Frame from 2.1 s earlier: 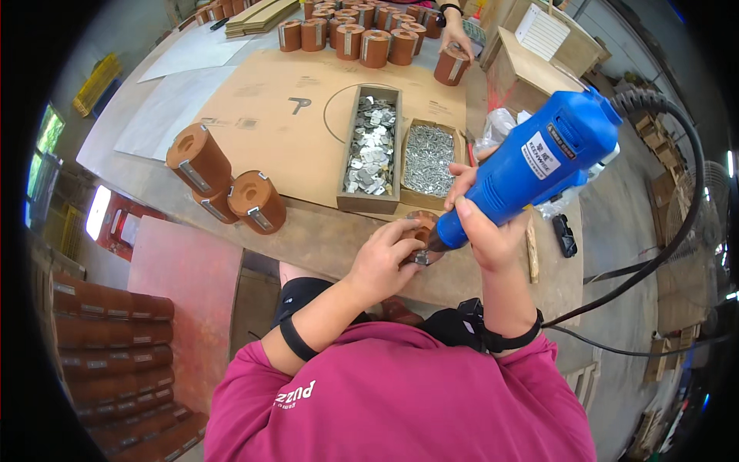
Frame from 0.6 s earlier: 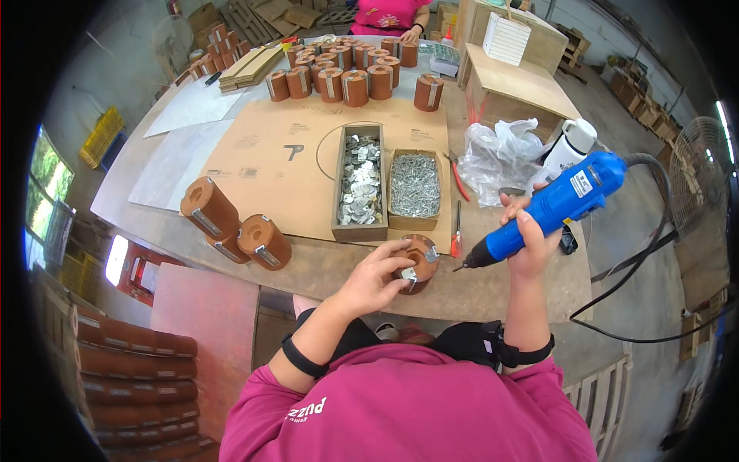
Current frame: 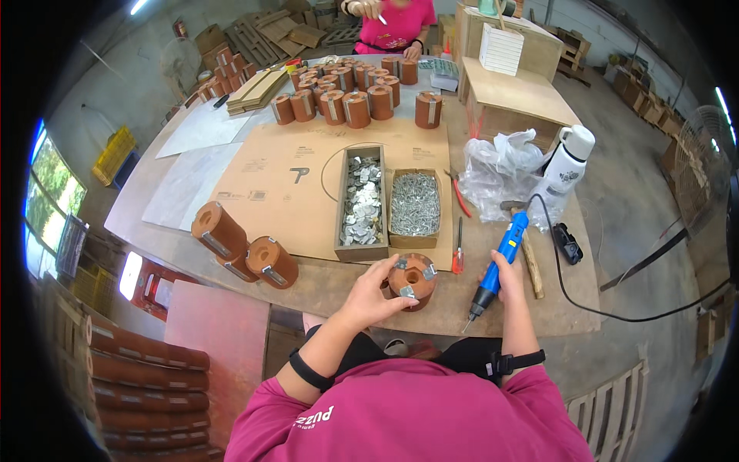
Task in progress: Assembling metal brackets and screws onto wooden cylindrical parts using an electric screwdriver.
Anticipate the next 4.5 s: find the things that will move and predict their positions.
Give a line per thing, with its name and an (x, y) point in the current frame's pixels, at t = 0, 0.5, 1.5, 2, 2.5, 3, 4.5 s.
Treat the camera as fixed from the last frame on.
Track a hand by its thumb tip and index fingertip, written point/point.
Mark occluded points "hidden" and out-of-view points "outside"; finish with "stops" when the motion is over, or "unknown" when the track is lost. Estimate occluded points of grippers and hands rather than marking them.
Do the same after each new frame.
blue electric screwdriver: (500, 266) (492, 247) stops
brown wooden cylinder with metal fittings: (411, 281) (410, 283) (415, 278) (331, 127) (318, 137) (326, 137) (326, 137)
brown wooden cylinder with metal fittings: (428, 110) (428, 110) (428, 110) (428, 110) (428, 110) (428, 110) (474, 261)
long silver metal bracket: hidden hidden (428, 94) (428, 94) (428, 94) (428, 94) (477, 237)
left hand: (414, 303)/(396, 254) (411, 307)/(402, 258) (414, 304)/(399, 266) (339, 143)/(317, 126) (328, 139)/(308, 140) (369, 102)/(350, 79) (475, 272)/(496, 211)
right hand: (492, 252)/(497, 253) (451, 267)/(467, 247) (460, 256)/(462, 254) (544, 186)/(545, 185) (455, 130)/(460, 124) (467, 162)/(469, 151) (484, 267)/(502, 226)

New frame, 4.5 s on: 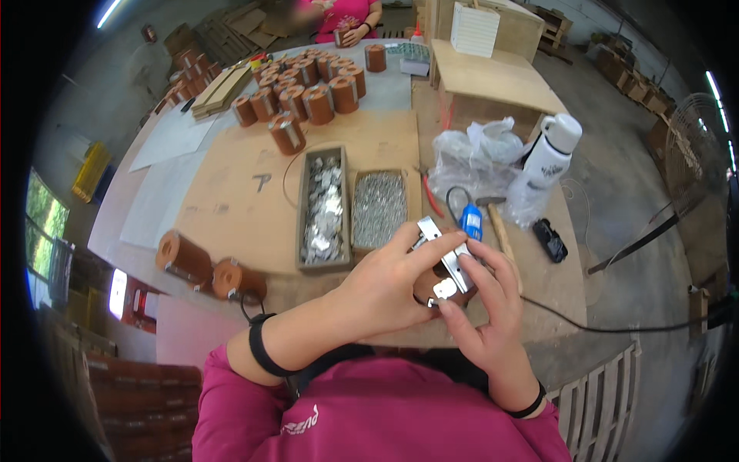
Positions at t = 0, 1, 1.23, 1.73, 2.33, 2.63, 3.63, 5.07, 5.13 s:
brown wooden cylinder with metal fittings: (443, 277) (409, 307) (410, 305) (404, 307) (416, 302) (424, 319) (435, 321) stops
long silver metal bracket: (446, 253) (422, 295) (442, 298) (456, 318) (428, 325) (435, 317) (429, 313) stops
left hand: (440, 301)/(461, 235) (399, 340)/(376, 272) (400, 340)/(372, 272) (380, 343)/(384, 265) (405, 339)/(385, 283) (403, 356)/(398, 287) (418, 346)/(387, 298) stops
right hand: (448, 299)/(467, 256) (416, 313)/(423, 306) (442, 313)/(444, 305) (441, 332)/(442, 321) (418, 340)/(411, 332) (423, 331)/(418, 322) (404, 311)/(410, 310) (398, 314)/(407, 316) (396, 316)/(406, 318)

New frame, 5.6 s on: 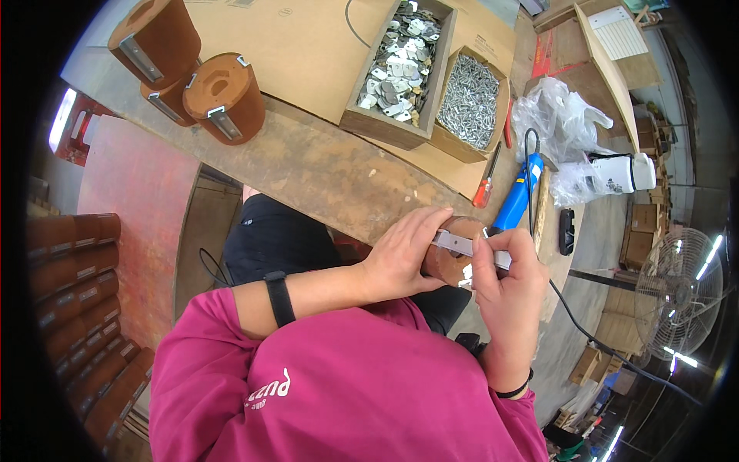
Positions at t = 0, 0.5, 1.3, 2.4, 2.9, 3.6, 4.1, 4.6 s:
long silver metal bracket: (471, 247) (472, 246) (468, 252) (452, 271) (456, 268) (459, 260) (462, 259) (471, 253)
right hand: (474, 243)/(489, 251) (475, 237)/(490, 250) (475, 241)/(487, 258) (436, 277)/(460, 267) (441, 274)/(460, 270) (443, 268)/(463, 264) (447, 263)/(465, 264) (462, 245)/(475, 252)

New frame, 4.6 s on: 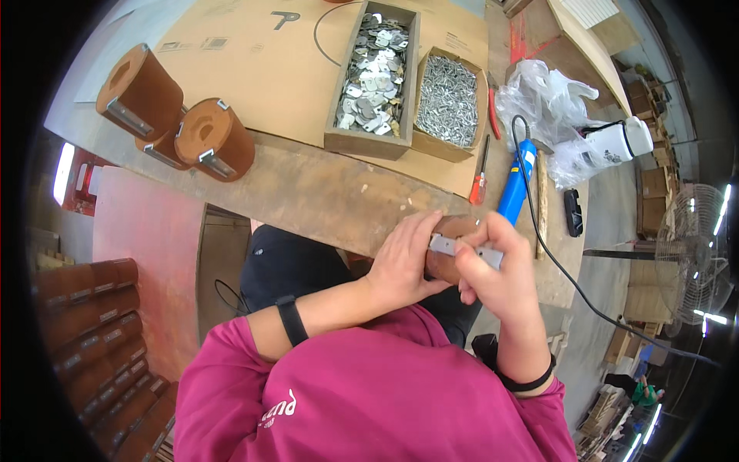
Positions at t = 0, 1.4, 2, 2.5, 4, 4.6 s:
brown wooden cylinder with metal fittings: (451, 248) (445, 247) (452, 252) (453, 256) (468, 251) (498, 295)
long silver metal bracket: (465, 251) (458, 247) (438, 245) (424, 234) (455, 248) (506, 297)
left hand: (447, 280)/(438, 211) (441, 284)/(443, 202) (444, 280)/(454, 211) (442, 279)/(454, 212) (453, 286)/(463, 212) (467, 321)/(484, 242)
right hand: (455, 244)/(469, 248) (444, 241)/(455, 250) (508, 225)/(479, 251) (522, 219)/(487, 264) (450, 293)/(504, 244) (516, 319)/(531, 256)

